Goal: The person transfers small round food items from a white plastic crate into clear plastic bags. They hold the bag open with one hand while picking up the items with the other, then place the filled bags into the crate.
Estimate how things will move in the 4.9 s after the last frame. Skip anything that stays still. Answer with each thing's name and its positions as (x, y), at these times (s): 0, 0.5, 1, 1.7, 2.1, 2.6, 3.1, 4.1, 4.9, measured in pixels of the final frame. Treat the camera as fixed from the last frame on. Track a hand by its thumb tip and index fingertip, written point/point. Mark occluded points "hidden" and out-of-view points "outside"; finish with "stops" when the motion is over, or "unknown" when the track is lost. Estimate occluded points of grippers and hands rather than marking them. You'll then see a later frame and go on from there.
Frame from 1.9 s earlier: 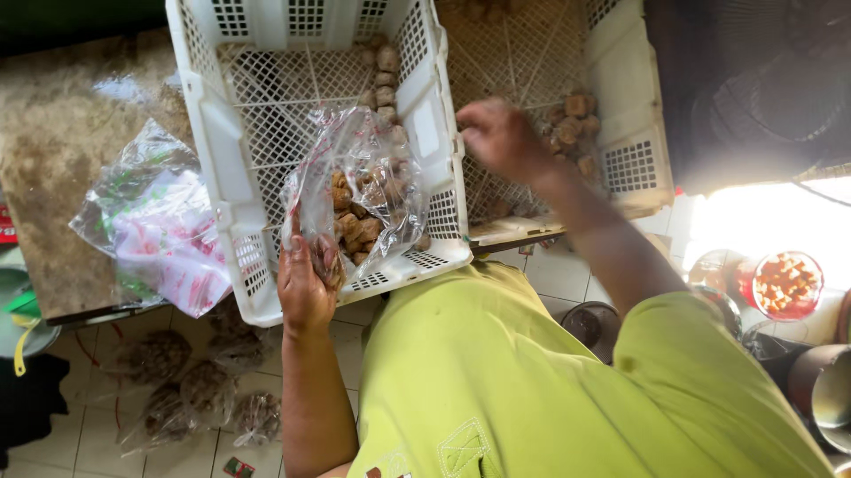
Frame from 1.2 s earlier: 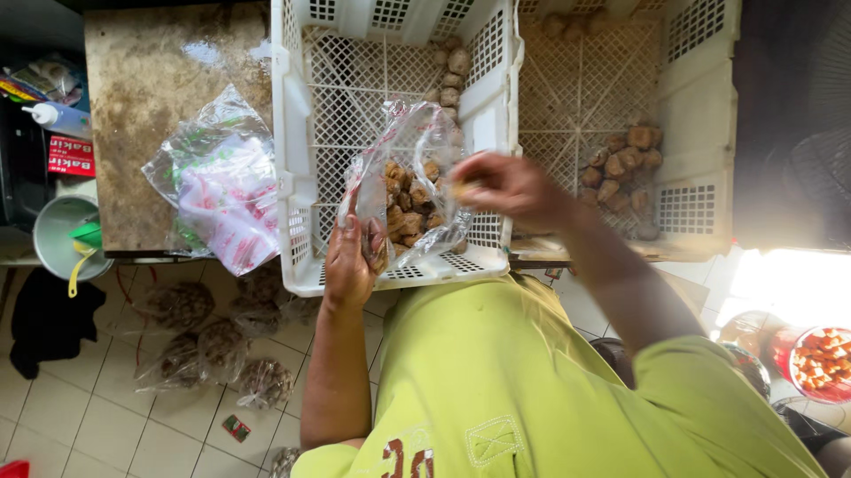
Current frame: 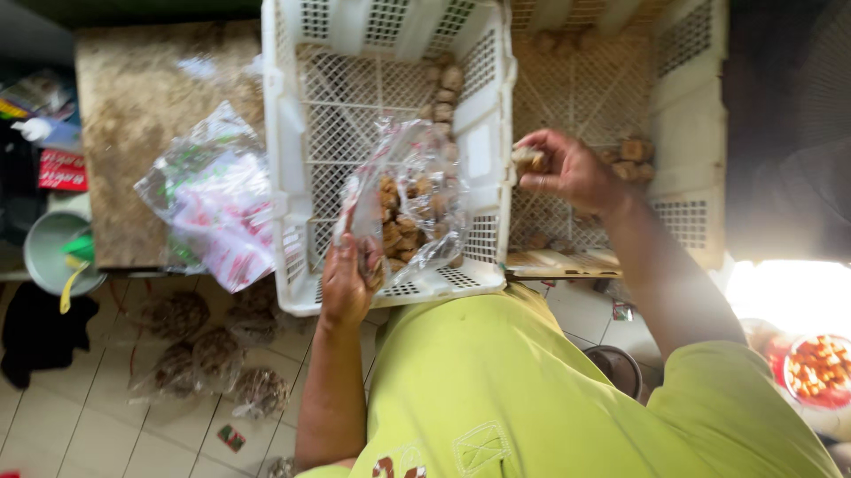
left hand: (346, 236)/(355, 201) (343, 237)/(355, 203) (343, 242)/(354, 207) (343, 231)/(356, 198) (341, 234)/(354, 198) (347, 237)/(359, 206) (349, 234)/(353, 221) (360, 242)/(363, 211) (360, 247)/(359, 214)
right hand: (519, 183)/(513, 151) (497, 156)/(494, 142) (597, 207)/(576, 193) (401, 215)/(391, 196) (387, 207)/(380, 197) (540, 156)/(537, 148) (547, 202)/(551, 188) (562, 207)/(562, 185) (597, 207)/(601, 211)

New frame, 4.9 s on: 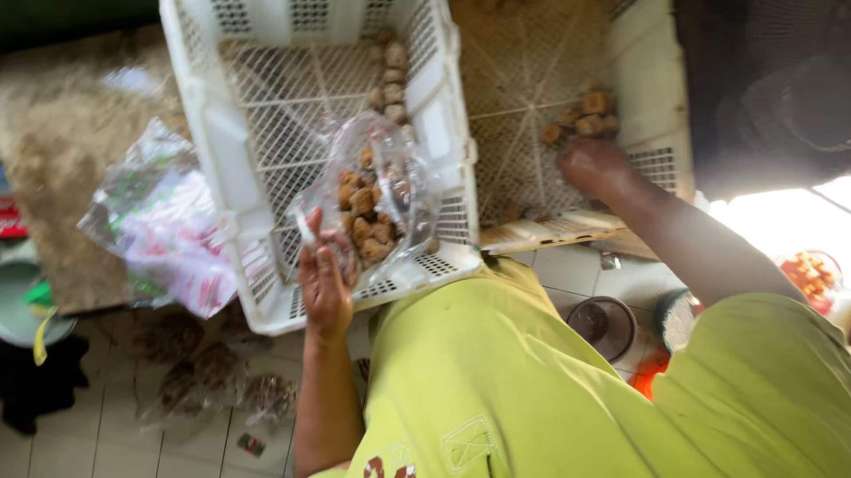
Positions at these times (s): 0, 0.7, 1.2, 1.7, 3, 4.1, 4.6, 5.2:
right hand: (564, 165)/(569, 168) (448, 185)/(436, 165) (590, 169)/(582, 161) (446, 191)/(433, 164) (502, 194)/(497, 182) (527, 214)/(516, 206) (517, 150)/(499, 158) (539, 118)/(538, 104)

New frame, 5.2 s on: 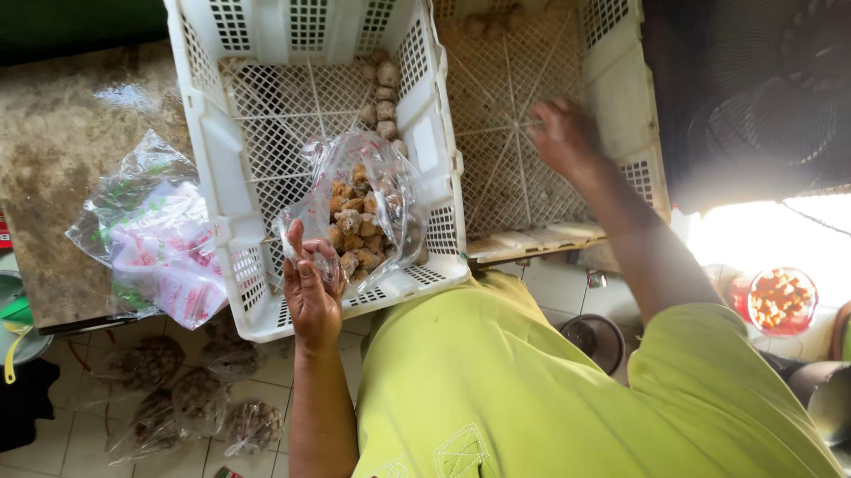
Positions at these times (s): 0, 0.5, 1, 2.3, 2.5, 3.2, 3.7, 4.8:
right hand: (525, 136)/(523, 124) (547, 160)/(541, 133) (485, 143)/(483, 131) (438, 163)/(434, 150) (543, 122)/(534, 104) (444, 160)/(445, 150) (543, 161)/(532, 151) (560, 139)/(557, 127)

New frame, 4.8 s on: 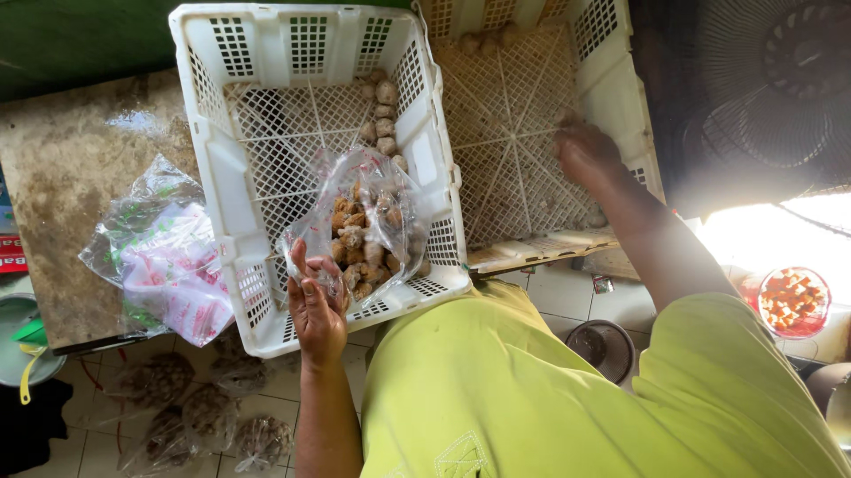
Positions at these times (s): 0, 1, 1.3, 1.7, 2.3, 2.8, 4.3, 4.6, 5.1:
clear plastic bag of fried tofu pieces: (366, 226) (364, 228) (360, 227) (357, 223) (355, 230) (345, 228) (362, 220) (372, 234) (380, 261)
fried tofu piece: hidden hidden (572, 134) (572, 134) (526, 146) (480, 159) hidden hidden hidden
left hand: (308, 281)/(301, 244) (308, 285)/(302, 246) (316, 275)/(311, 241) (322, 270)/(317, 236) (303, 279)/(300, 243) (293, 276)/(289, 244) (363, 243)/(356, 204) (396, 216)/(375, 184) (388, 195)/(387, 206)
right hand: (557, 150)/(554, 138) (549, 136)/(549, 118) (568, 161)/(566, 161) (423, 200)/(426, 188) (549, 123)/(557, 119) (482, 157)/(479, 132) (441, 228)/(445, 209) (547, 306)/(584, 288) outside

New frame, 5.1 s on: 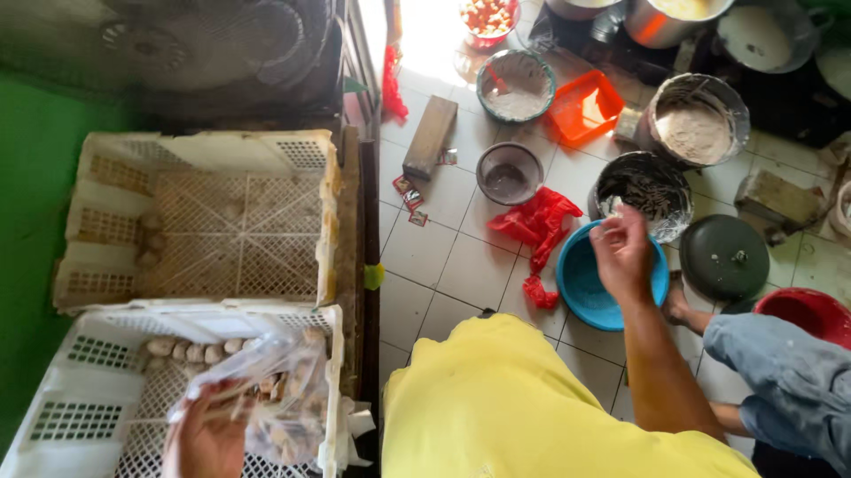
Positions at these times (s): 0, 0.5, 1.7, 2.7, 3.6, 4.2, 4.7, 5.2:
clear plastic bag of fried tofu pieces: (273, 398) (193, 379) (250, 458) (276, 425) (265, 436) (249, 422) (233, 449) (224, 464)
left hand: (203, 381)/(213, 384) (97, 287)/(133, 284) outside (263, 445)/(277, 448) (271, 450)/(265, 438) (241, 443)/(238, 437) (243, 445)/(237, 440) (249, 440)/(241, 433)
right hand: (596, 229)/(615, 207) (563, 272)/(564, 254) (247, 426)/(249, 416) (281, 433)/(282, 419) (255, 436)/(253, 433) (259, 431)/(246, 430) (262, 426)/(253, 414) (256, 416)/(245, 410)

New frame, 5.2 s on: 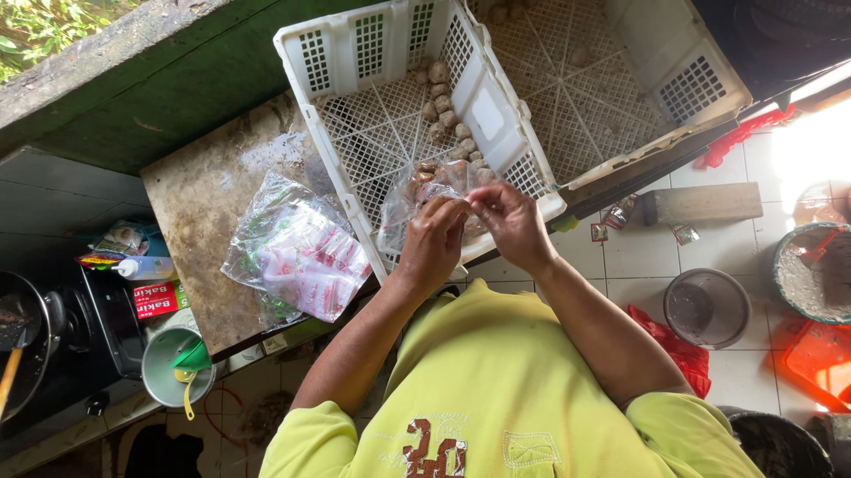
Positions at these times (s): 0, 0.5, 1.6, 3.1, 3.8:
clear plastic bag of fried tofu pieces: (432, 203) (440, 202) (443, 199) (454, 201) (471, 201)
left hand: (465, 214)/(469, 205) (463, 213)/(463, 210) (481, 216)/(483, 195) (390, 224)/(391, 215) (433, 182)/(449, 187)
right hand: (472, 207)/(471, 196) (469, 216)/(472, 199) (487, 206)/(492, 204) (544, 196)/(532, 181) (465, 218)/(477, 218)

